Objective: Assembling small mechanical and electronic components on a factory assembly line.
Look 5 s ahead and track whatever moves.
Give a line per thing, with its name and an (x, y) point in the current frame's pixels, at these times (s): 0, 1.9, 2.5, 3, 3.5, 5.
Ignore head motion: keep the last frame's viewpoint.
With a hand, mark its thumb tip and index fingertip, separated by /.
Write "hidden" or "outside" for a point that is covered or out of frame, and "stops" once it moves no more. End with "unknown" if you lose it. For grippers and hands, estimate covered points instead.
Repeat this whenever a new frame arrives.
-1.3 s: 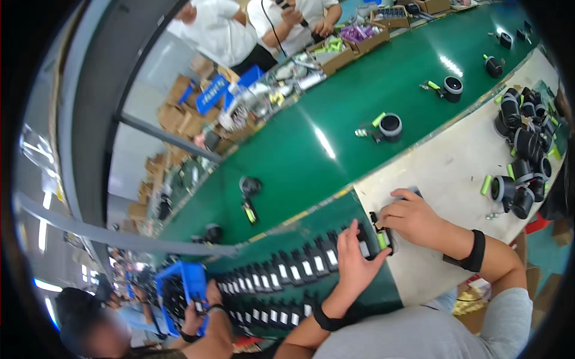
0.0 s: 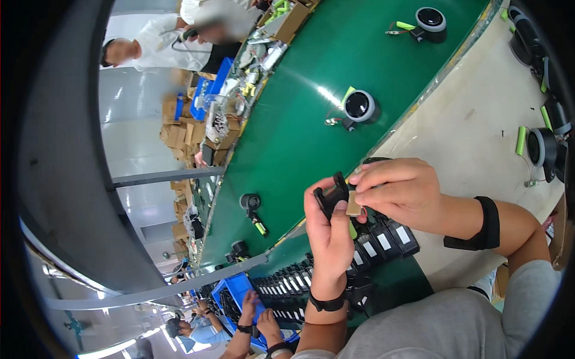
black fan head with wired green battery: (374, 163) (279, 200) (269, 205) stops
black fan head with wired green battery: (361, 106) (336, 133) (409, 192) (406, 180) (403, 169) hidden
black plastic handle housing: (334, 199) (259, 208) (261, 189) stops
black plastic handle housing: (402, 238) (402, 238) (402, 238) (402, 238) (405, 239) (346, 190)
left hand: (341, 200)/(334, 180) (252, 194)/(248, 195) (366, 196)/(363, 186) (375, 238)/(372, 228) (406, 233)/(394, 228) (369, 201)/(347, 170)
right hand: (363, 199)/(361, 197) (314, 155)/(314, 154) (373, 167)/(365, 163) (377, 210)/(378, 205) (390, 220)/(393, 215) (369, 199)/(370, 195)

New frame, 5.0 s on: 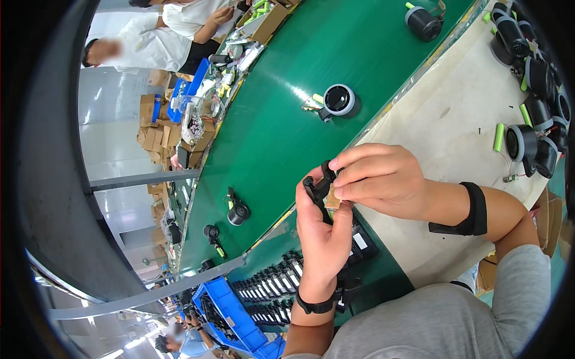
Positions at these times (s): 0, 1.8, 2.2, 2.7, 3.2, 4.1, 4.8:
black fan head with wired green battery: hidden hidden (279, 200) (216, 247) stops
black fan head with wired green battery: (341, 101) (341, 101) (302, 146) (333, 141) (394, 152) (371, 162) hidden
black plastic handle housing: (319, 188) (330, 190) (245, 205) (239, 187) stops
black plastic handle housing: (361, 242) (361, 242) (361, 242) (361, 242) (361, 242) (361, 242) (326, 217)
left hand: (342, 198)/(319, 169) (332, 197)/(325, 176) (239, 193)/(244, 192) (307, 158)/(305, 152) (332, 196)/(336, 181) (370, 240)/(358, 235) (339, 206)/(334, 193)
right hand: (342, 196)/(342, 192) (341, 202)/(344, 198) (309, 153)/(292, 135) (347, 147)/(320, 133) (351, 192)/(339, 179) (365, 214)/(360, 213) (352, 180)/(339, 175)

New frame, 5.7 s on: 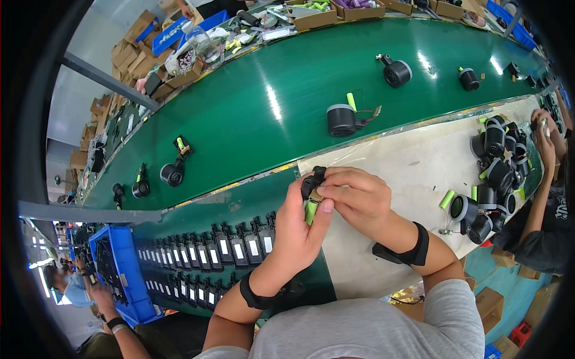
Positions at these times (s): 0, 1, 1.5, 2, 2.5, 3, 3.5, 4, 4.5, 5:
black fan head with wired green battery: hidden hidden (246, 163) (215, 157) stops
black fan head with wired green battery: (341, 120) (341, 120) (313, 130) (311, 136) (286, 160) (306, 200) (309, 194) (318, 187) stops
black plastic handle housing: (313, 190) (322, 189) (214, 147) (193, 161) stops
black plastic handle housing: (286, 240) (286, 240) (286, 240) (286, 240) (286, 240) (286, 240) (287, 237) (291, 215) (294, 213) (302, 203)
left hand: (322, 199)/(314, 174) (320, 196)/(318, 178) (214, 141)/(216, 145) (306, 188)/(304, 173) (285, 231)/(282, 223) (288, 247)/(283, 242) (295, 240)/(278, 228) (308, 217)/(290, 200) (295, 204)/(296, 184) (318, 213)/(308, 188)
right hand: (325, 195)/(322, 189) (323, 196)/(324, 192) (327, 120)/(315, 117) (317, 167)/(316, 160) (294, 205)/(282, 202) (312, 236)/(303, 229) (308, 231)/(309, 228) (314, 212)/(311, 199) (328, 204)/(320, 190) (322, 209)/(317, 203)

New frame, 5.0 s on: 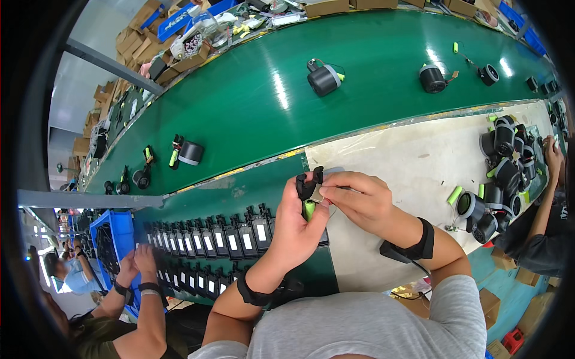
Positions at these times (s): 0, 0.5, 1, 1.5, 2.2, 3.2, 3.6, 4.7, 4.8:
black fan head with wired green battery: (334, 172) hidden hidden hidden hidden (214, 143) stops
black fan head with wired green battery: (323, 80) (323, 80) (323, 80) (323, 80) (323, 80) (266, 96) (276, 138) (377, 177) (376, 177)
black plastic handle housing: (310, 190) (315, 191) (312, 186) (298, 162) (305, 164) (201, 135) (182, 144) stops
left hand: (325, 202)/(316, 176) (326, 197)/(321, 179) (318, 187)/(317, 172) (301, 164)/(304, 151) (308, 169)/(311, 150) (211, 132)/(191, 127) (283, 143)/(274, 126) (316, 224)/(309, 222) (323, 224)/(312, 219)
right hand: (330, 198)/(325, 191) (328, 200)/(324, 192) (325, 194)/(322, 188) (307, 175)/(310, 168) (318, 168)/(313, 167) (270, 119)/(252, 90) (287, 165)/(261, 115) (325, 203)/(324, 199) (328, 202)/(326, 200)

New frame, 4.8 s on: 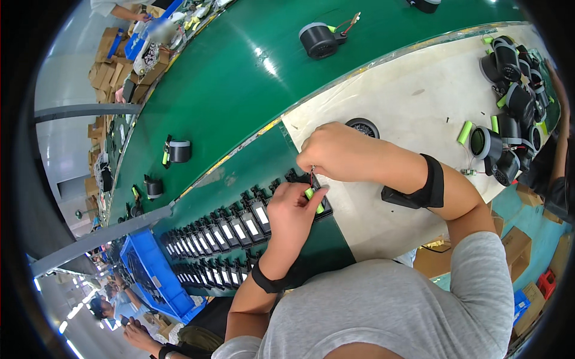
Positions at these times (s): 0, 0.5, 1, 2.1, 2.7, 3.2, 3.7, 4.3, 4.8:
black fan head with wired green battery: (361, 130) (328, 125) (267, 120) hidden hidden (207, 139) (161, 163) stops
black fan head with wired green battery: (318, 40) (318, 40) (318, 40) (318, 40) (318, 40) (258, 81) (275, 77) (293, 105) (287, 142)
black plastic handle housing: (318, 199) (268, 157) (247, 172) (248, 168) (248, 165) (179, 152) (162, 179) stops
left hand: (323, 193)/(310, 189) (304, 166)/(271, 149) (257, 151)/(258, 140) (301, 161)/(283, 142) (288, 156)/(285, 138) (180, 138)/(180, 138) (293, 155)/(279, 131) (290, 188)/(294, 178) (294, 208)/(288, 202)
right hand: (320, 168)/(317, 166) (294, 165)/(290, 158) (302, 136)/(297, 129) (299, 159)/(291, 154) (295, 156)/(291, 155) (272, 86)/(268, 72) (276, 100)/(275, 120) (301, 170)/(296, 159) (309, 185)/(298, 182)

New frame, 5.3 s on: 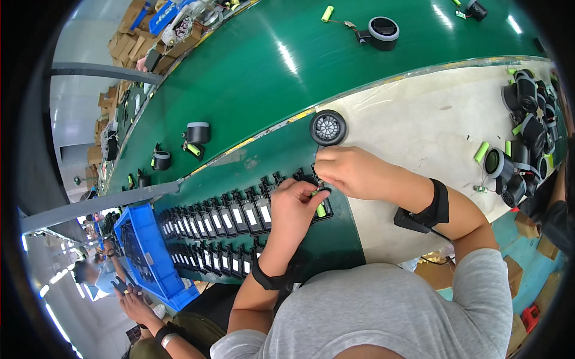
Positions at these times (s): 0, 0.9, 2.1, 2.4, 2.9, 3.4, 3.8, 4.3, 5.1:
black fan head with wired green battery: (328, 127) hidden (331, 117) (329, 117) (325, 125) (333, 128) (296, 132) (199, 122) (199, 122)
black fan head with wired green battery: (383, 33) (383, 33) (383, 33) (383, 33) (383, 33) (383, 33) (383, 33) (316, 52) (348, 68)
black plastic handle housing: (321, 201) (343, 184) (310, 150) (309, 151) (312, 155) (318, 153) (249, 122) (186, 132) (186, 132)
left hand: (324, 194)/(313, 186) (315, 160)/(331, 151) (330, 160)/(309, 130) (338, 161)/(309, 132) (335, 161)/(313, 138) (326, 154)/(322, 137) (246, 119)/(258, 115) (266, 80)/(271, 50) (319, 148)/(314, 133)
right hand: (327, 178)/(330, 175) (337, 141)/(330, 135) (330, 156)/(326, 147) (329, 160)/(326, 151) (329, 160)/(326, 152) (331, 157)/(327, 151) (285, 116)/(277, 92) (330, 80)/(306, 57) (338, 112)/(337, 114)

